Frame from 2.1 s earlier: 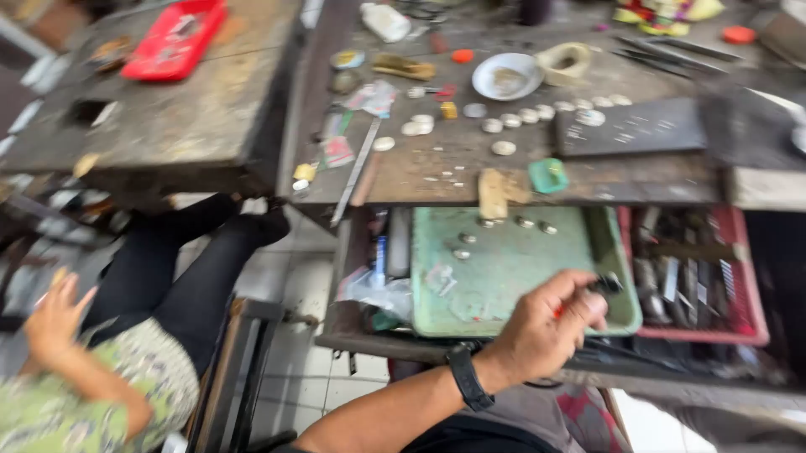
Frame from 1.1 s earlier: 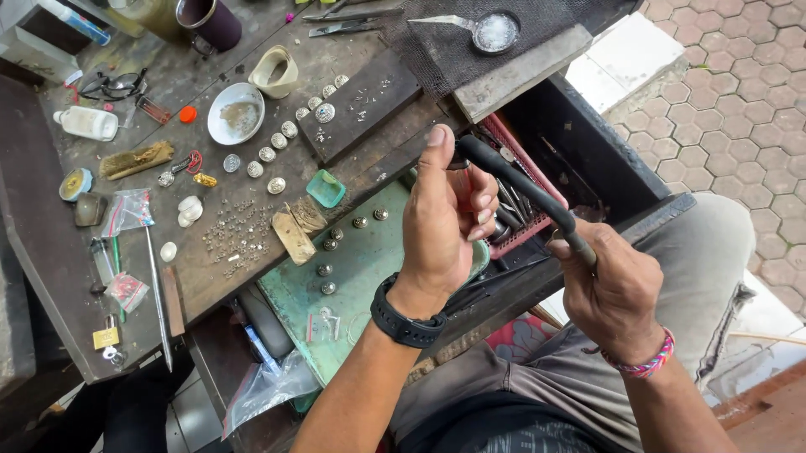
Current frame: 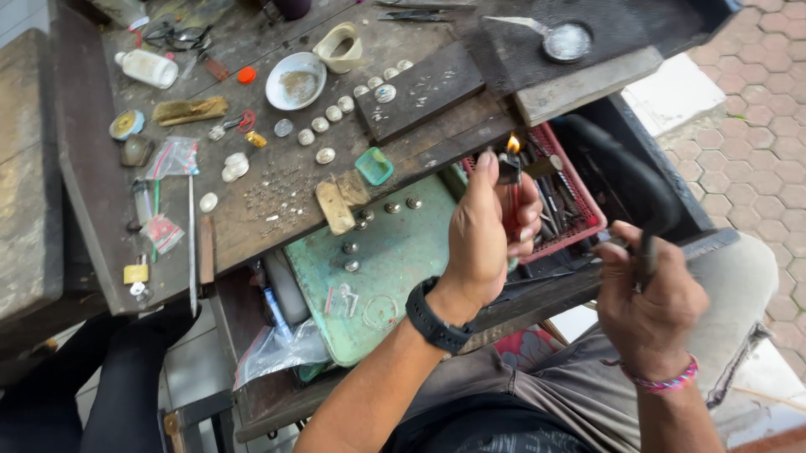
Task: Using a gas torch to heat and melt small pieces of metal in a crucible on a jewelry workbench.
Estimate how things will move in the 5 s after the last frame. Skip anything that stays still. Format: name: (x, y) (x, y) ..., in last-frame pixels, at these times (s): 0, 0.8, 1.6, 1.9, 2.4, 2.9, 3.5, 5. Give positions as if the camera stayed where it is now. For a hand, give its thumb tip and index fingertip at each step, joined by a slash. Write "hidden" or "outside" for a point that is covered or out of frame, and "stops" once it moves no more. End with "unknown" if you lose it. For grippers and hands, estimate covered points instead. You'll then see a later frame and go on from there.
orange lighter: (510, 194) (172, 257) (177, 262) stops
curved-neck gas torch: (646, 252) (720, 248) outside (792, 229) (758, 224) (672, 222) (626, 215) (626, 215)
spoon-shaped metal crucible: (563, 42) (563, 42) (563, 42) (566, 36) (579, 31) (589, 25) (599, 6) outside
left hand: (490, 155)/(533, 203) (166, 270)/(161, 262) (492, 29)/(502, 0) (492, 34)/(499, 15) (499, 27)/(495, 30) (473, 75)/(478, 80) (471, 69)/(471, 76) (448, 56)/(448, 64)
right hand: (607, 243)/(623, 231) (679, 225)/(677, 223) (766, 211)/(752, 206) (746, 210)/(731, 209) (720, 213)/(696, 208) (652, 220)/(620, 214) (615, 222)/(583, 221) (613, 222)/(580, 220)

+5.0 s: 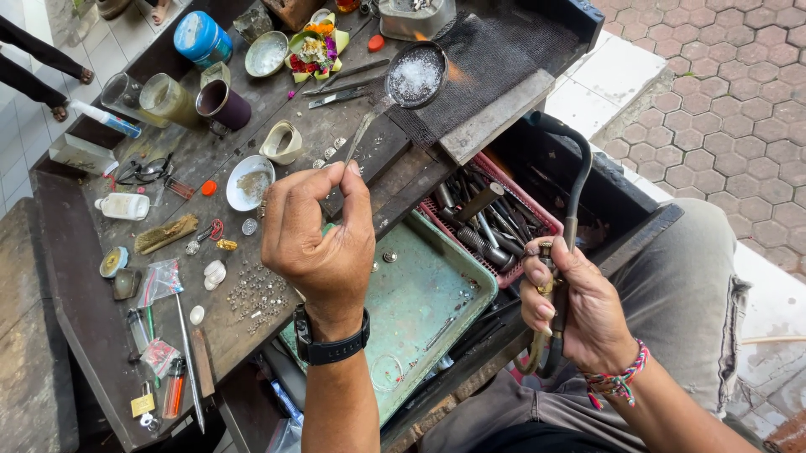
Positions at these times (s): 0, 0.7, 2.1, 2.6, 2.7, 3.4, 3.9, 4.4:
curved-neck gas torch: (569, 232) (565, 233) (570, 230) (573, 230) (574, 230) (558, 235) (546, 239) (547, 239)
spoon-shaped metal crucible: (412, 78) (409, 76) (419, 90) (433, 93) (433, 93) (444, 130) (434, 139) (438, 138)
left hand: (342, 160)/(341, 170) (342, 160)/(341, 169) (351, 161)/(346, 172) (356, 161)/(352, 176) (357, 161)/(352, 176) (390, 202)/(390, 211) (388, 211)/(388, 220) (390, 209)/(391, 219)
right hand: (560, 241)/(530, 247) (554, 243)/(525, 249) (563, 241)/(535, 247) (564, 243)/(536, 248) (566, 242)/(538, 248) (553, 248)/(523, 251) (543, 252)/(514, 256) (541, 251)/(513, 256)

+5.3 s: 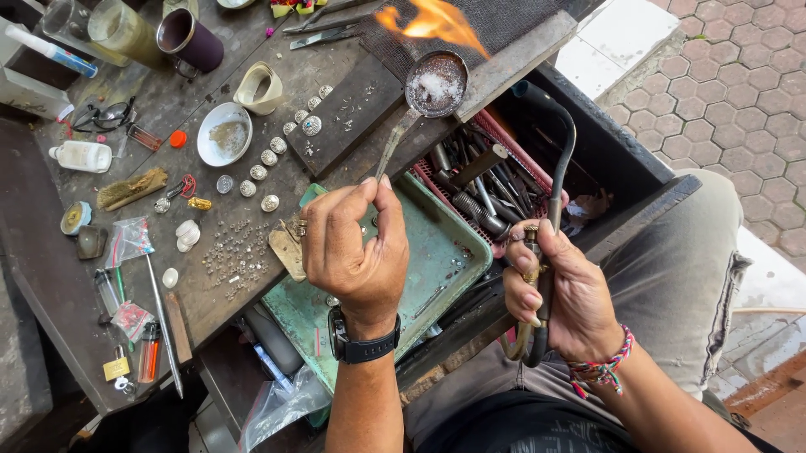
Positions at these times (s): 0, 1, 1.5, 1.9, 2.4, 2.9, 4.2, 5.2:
spoon-shaped metal crucible: (435, 87) (431, 82) (430, 84) (434, 88) (447, 98) (460, 91) (445, 82) (440, 79)
left hand: (374, 176)/(375, 188) (369, 175)/(371, 189) (372, 177)/(369, 191) (376, 176)/(375, 191) (388, 183)/(386, 197) (399, 178)/(401, 191) (389, 175)/(387, 188) (386, 174)/(386, 185)

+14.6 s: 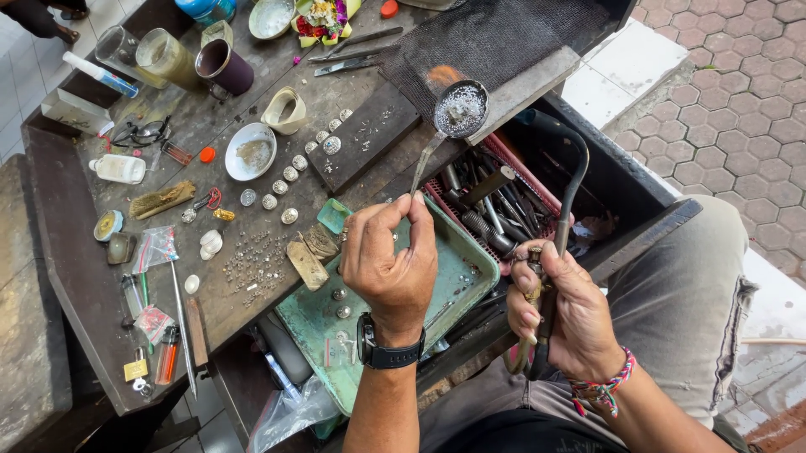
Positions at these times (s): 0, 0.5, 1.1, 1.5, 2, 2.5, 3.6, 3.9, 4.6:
curved-neck gas torch: (562, 234) (548, 237) (530, 253) (531, 254) (535, 251) stops
spoon-shaped metal crucible: (458, 111) (454, 108) (456, 114) (466, 118) (472, 123) (471, 122) (465, 120) stops
left hand: (411, 194)/(408, 204) (407, 192)/(406, 204) (410, 193)/(409, 206) (420, 197)/(420, 210) (427, 199)/(428, 213) (423, 197)/(426, 209) (421, 196)/(420, 208) stops
right hand: (550, 248)/(522, 255) (541, 248)/(515, 258) (524, 266)/(501, 272) (527, 260)/(504, 268) stops

